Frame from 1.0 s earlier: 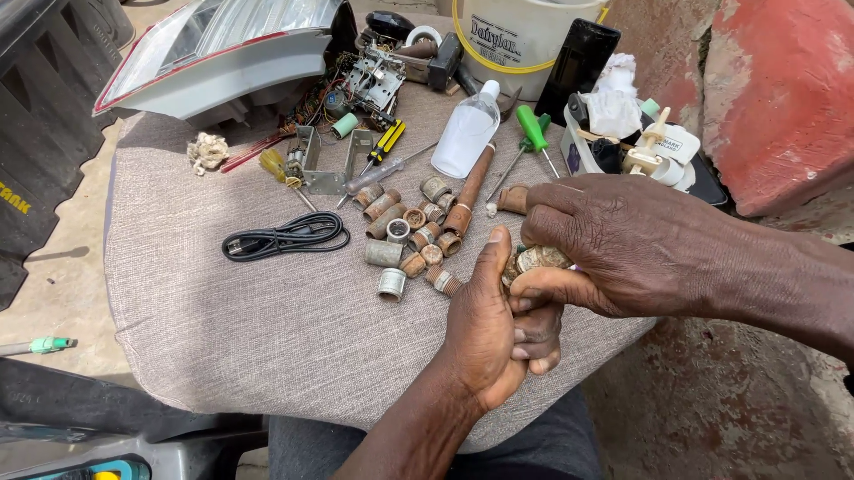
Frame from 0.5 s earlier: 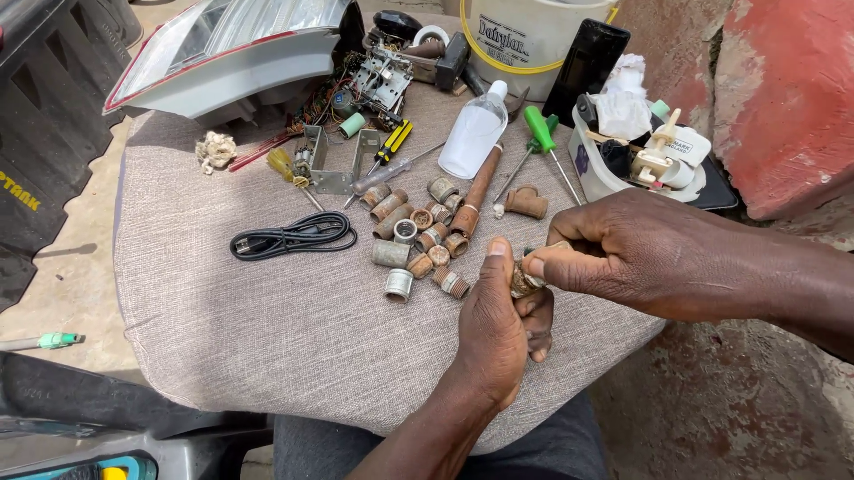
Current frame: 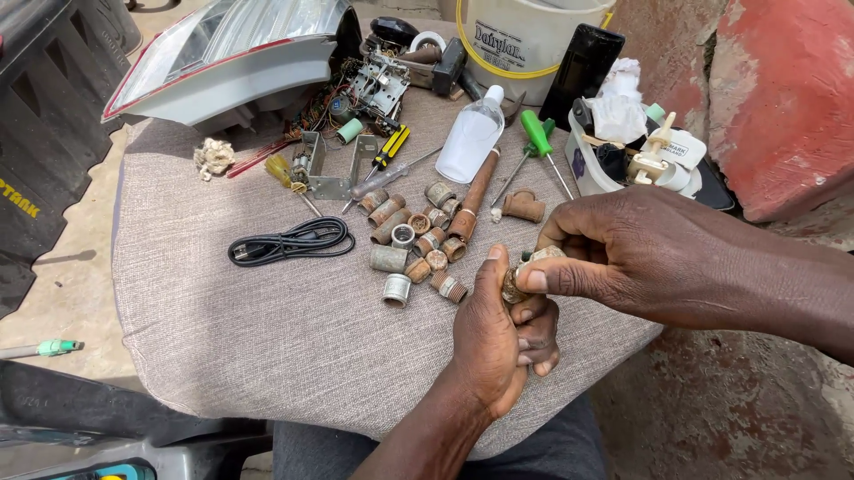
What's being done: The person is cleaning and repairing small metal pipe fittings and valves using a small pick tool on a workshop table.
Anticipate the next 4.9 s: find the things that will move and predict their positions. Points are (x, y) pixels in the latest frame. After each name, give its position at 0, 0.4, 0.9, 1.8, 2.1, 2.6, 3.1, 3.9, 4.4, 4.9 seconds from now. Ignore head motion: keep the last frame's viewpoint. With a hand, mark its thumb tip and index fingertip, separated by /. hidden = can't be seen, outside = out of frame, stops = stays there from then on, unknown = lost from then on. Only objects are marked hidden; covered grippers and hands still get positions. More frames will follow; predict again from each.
corroded brass valve body: (514, 288) (511, 288) (508, 294) (521, 296) (511, 293) (506, 299) (496, 294) (493, 302) (472, 256) (476, 255)
threaded metal fitting with white tape: (542, 261) (539, 265) (539, 274) (554, 280) (539, 266) (535, 281) (522, 271) (558, 272) (584, 241) (576, 240)
left hand: (496, 243)/(516, 320) (488, 245)/(513, 317) (490, 250)/(512, 324) (502, 256)/(537, 306) (491, 256)/(523, 321) (491, 255)/(515, 318) (477, 256)/(503, 327) (481, 269)/(504, 327) (452, 257)/(471, 255) (460, 263)/(469, 243)
right hand: (530, 281)/(570, 283) (547, 321)/(523, 262) (551, 299)/(529, 283) (572, 291)/(553, 276) (525, 312)/(528, 239) (544, 283)/(532, 295) (540, 324)/(495, 229) (575, 289)/(562, 257) (596, 261)/(555, 232) (592, 254)/(549, 232)

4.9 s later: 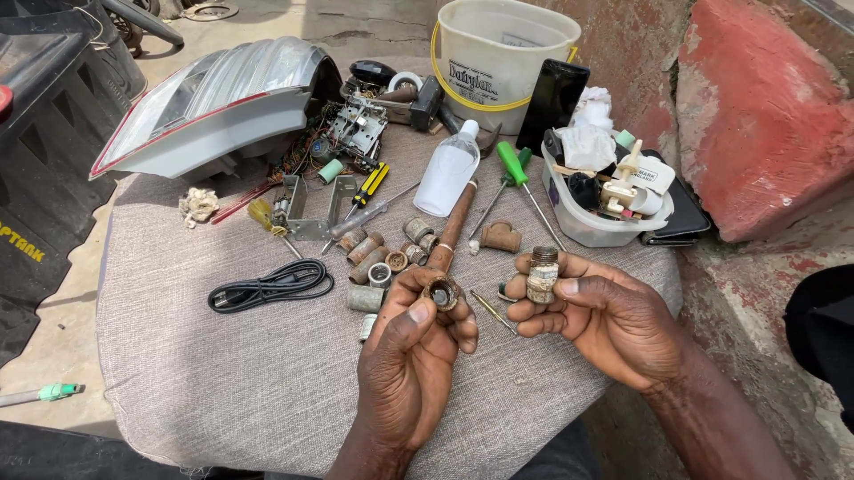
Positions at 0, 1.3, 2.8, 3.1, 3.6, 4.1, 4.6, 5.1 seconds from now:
corroded brass valve body: (442, 296) (349, 248) (433, 278) (440, 281) (450, 288) (456, 287) (460, 288) (449, 287)
threaded metal fitting with white tape: (543, 275) (479, 343) stops
left hand: (424, 306)/(436, 283) (337, 267)/(346, 228) (442, 297)/(449, 267) (446, 296)/(454, 266) (456, 306)/(470, 277) (453, 304)/(477, 275) (458, 306)/(482, 276) (452, 305)/(461, 278)
right hand: (560, 288)/(520, 265) (477, 369)/(470, 340) (512, 241)/(505, 231) (511, 243)/(504, 241) (514, 244)/(503, 240) (519, 242)/(511, 244) stops

